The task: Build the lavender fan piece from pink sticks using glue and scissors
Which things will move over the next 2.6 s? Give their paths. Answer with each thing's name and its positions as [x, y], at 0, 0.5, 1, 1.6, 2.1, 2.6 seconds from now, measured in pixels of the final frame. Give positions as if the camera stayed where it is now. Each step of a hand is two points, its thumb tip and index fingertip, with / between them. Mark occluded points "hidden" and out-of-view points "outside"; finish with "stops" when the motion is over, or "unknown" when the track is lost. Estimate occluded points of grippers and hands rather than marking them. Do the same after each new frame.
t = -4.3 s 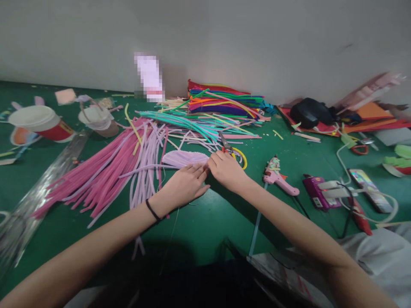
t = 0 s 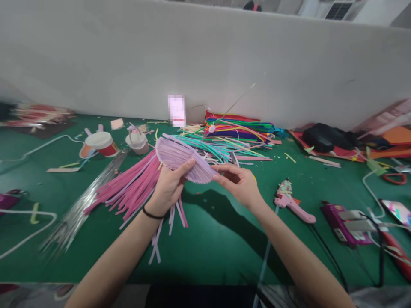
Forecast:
lavender pipe-cleaner fan piece: [182, 159] [175, 162] [168, 160] [197, 200] [185, 210] [181, 201]
thin wire with pink bead: [212, 129] [205, 132] [204, 131] [242, 176] [221, 222] [181, 228]
left hand: [195, 161]/[190, 152] [202, 169]/[194, 160] [199, 168]/[191, 160] [200, 181]/[204, 161] [203, 184]/[207, 179] [200, 179]/[200, 182]
right hand: [213, 177]/[210, 169] [212, 177]/[209, 174] [209, 178]/[207, 178] [212, 169]/[210, 168] [206, 179]/[203, 176] [223, 178]/[218, 173]

